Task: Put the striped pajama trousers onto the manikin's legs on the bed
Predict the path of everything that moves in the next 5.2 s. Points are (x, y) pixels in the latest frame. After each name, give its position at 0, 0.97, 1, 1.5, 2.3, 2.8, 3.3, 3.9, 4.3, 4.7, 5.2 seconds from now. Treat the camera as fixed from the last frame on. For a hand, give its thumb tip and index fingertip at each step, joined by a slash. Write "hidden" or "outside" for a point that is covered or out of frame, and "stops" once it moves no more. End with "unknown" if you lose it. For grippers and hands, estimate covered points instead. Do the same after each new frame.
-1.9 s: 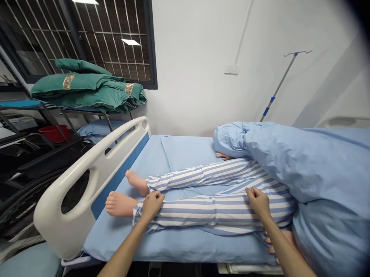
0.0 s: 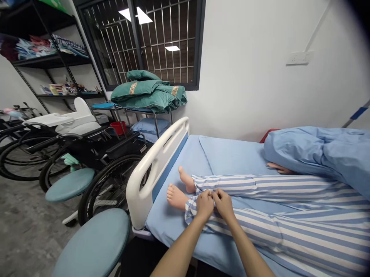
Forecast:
blue and white striped pajama trousers: (277, 213) (280, 213) (280, 213) (289, 220) (291, 222) (295, 223) (288, 220) stops
left hand: (209, 195)/(213, 199) (210, 197)/(215, 199) (211, 196)/(216, 199) (217, 197)/(221, 201) (224, 196)/(227, 201) (226, 198)/(228, 201) (231, 198)/(232, 201) (236, 197)/(237, 201) (236, 200)/(238, 205) (237, 201)/(239, 206) (243, 202)/(245, 207)
right hand: (213, 193)/(216, 200) (221, 194)/(228, 199) (222, 194)/(228, 199) (220, 193)/(228, 201) (227, 192)/(228, 201) (232, 192)/(233, 202) (238, 192)/(237, 202) (242, 193)/(243, 202) (243, 193)/(244, 203) (243, 196)/(247, 206) (248, 196)/(251, 207)

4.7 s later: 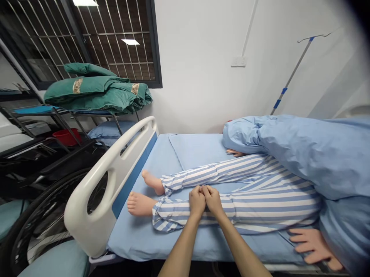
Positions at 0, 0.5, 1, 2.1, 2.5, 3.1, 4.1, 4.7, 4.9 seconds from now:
blue and white striped pajama trousers: (238, 197) (238, 196) (238, 196) (239, 194) (239, 193) (240, 193) (244, 192) (246, 192) (247, 193)
left hand: (200, 190)/(202, 195) (204, 190)/(206, 194) (206, 192)/(208, 197) (209, 194)/(212, 197) (214, 194)/(217, 198) (217, 192)/(220, 195) (224, 190)/(225, 193) (225, 190)/(227, 193) (226, 190)/(228, 194)
right hand: (203, 185)/(207, 193) (207, 184)/(211, 193) (210, 185)/(215, 195) (216, 184)/(220, 194) (217, 184)/(222, 193) (221, 182)/(225, 190) (227, 182)/(229, 190) (228, 181)/(232, 190) (230, 184)/(235, 192)

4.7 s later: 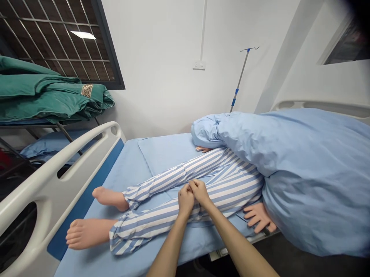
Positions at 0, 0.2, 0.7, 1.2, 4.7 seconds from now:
blue and white striped pajama trousers: (207, 189) (208, 189) (209, 187) (206, 190) (193, 193)
left hand: (189, 191)/(191, 194) (190, 190)/(191, 194) (194, 190)/(198, 193) (195, 194)/(199, 195) unknown
right hand: (191, 181)/(195, 189) (193, 183)/(198, 191) (194, 182)/(198, 190) (204, 181)/(210, 187) (119, 209)/(123, 197)

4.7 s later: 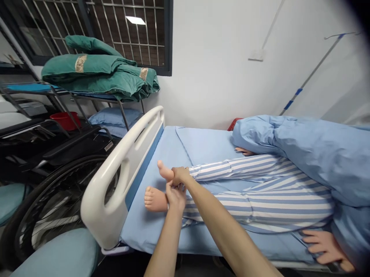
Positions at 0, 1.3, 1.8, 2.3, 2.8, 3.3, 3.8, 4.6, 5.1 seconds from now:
blue and white striped pajama trousers: (251, 194) (280, 195) (246, 192) (246, 194) (249, 195) (249, 195) (251, 195) (249, 195) (265, 189)
manikin's right leg: (168, 174) (215, 119) (169, 171) (168, 173) (169, 173) (170, 173) (170, 173) (170, 174) (193, 142)
right hand: (172, 185)/(173, 175) (204, 138)/(200, 130) (175, 182)/(176, 176) (175, 181)/(175, 175) (177, 181)/(175, 176) (176, 181)/(175, 176) (176, 180)/(175, 176) (177, 181)/(175, 177) (190, 159)/(187, 149)

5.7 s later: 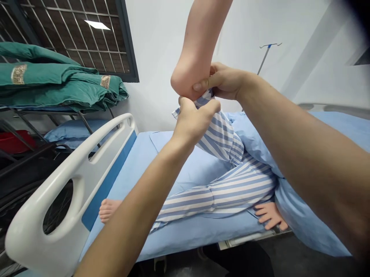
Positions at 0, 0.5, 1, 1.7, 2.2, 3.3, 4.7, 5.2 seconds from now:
blue and white striped pajama trousers: (223, 177) (209, 175) (209, 184) (206, 185) (206, 186) (200, 187) (204, 185) (205, 185)
manikin's right leg: (194, 62) (135, 150) (133, 181) (132, 183) (132, 183) (138, 132) (133, 180) (131, 180)
left hand: (204, 101)/(195, 94) (149, 163)/(148, 160) (143, 182)/(146, 180) (143, 184)/(146, 181) (141, 183)/(147, 179) (144, 158)/(149, 147) (143, 183)/(145, 182) (143, 181)/(144, 178)
right hand: (204, 77)/(193, 98) (143, 163)/(143, 155) (144, 187)/(145, 183) (143, 187)/(144, 184) (142, 187)/(145, 183) (146, 150)/(146, 142) (143, 189)/(145, 181) (142, 186)/(144, 180)

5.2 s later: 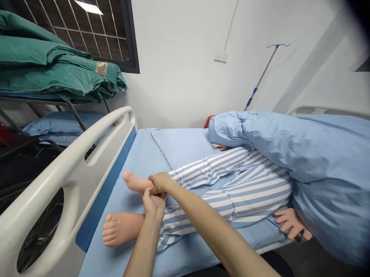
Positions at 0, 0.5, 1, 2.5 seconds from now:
blue and white striped pajama trousers: (227, 192) (241, 203) (274, 206) (230, 192)
manikin's right leg: (139, 185) (163, 124) (215, 58) (146, 186)
left hand: (153, 186)/(154, 183) (193, 147)/(188, 140) (260, 104)/(242, 93) unknown
right hand: (151, 192)/(151, 184) (170, 145)/(166, 137) (207, 99)/(200, 94) (129, 238)/(136, 217)

